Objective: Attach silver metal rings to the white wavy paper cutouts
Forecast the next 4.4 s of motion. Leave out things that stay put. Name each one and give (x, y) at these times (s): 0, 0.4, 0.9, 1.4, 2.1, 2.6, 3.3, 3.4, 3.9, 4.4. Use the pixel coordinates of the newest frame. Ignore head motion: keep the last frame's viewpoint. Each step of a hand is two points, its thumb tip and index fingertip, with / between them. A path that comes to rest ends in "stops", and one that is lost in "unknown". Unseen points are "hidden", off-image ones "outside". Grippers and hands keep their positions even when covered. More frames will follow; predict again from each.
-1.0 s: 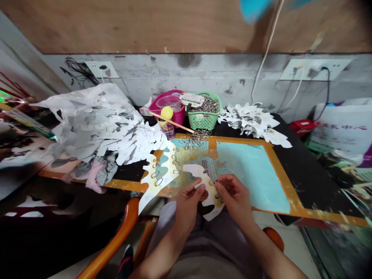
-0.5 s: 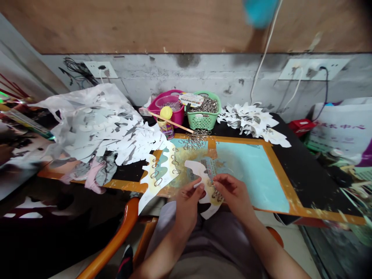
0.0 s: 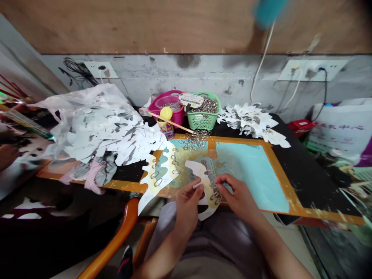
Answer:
left hand: (203, 185)/(200, 180) (203, 183)/(199, 177) (200, 184)/(196, 178) (201, 185)/(198, 180) (202, 186)/(198, 183) (211, 200)/(198, 179) (204, 188)/(200, 180) (199, 190)/(200, 186) (202, 200)/(200, 183) (203, 189)/(207, 184)
right hand: (220, 183)/(217, 184) (218, 184)/(217, 183) (222, 182)/(221, 184) (213, 187)/(211, 188) (211, 184)/(209, 184) (220, 186)/(217, 187) (225, 186)/(219, 189) (217, 185)/(211, 187) (206, 189)/(208, 192) (210, 190)/(208, 193)

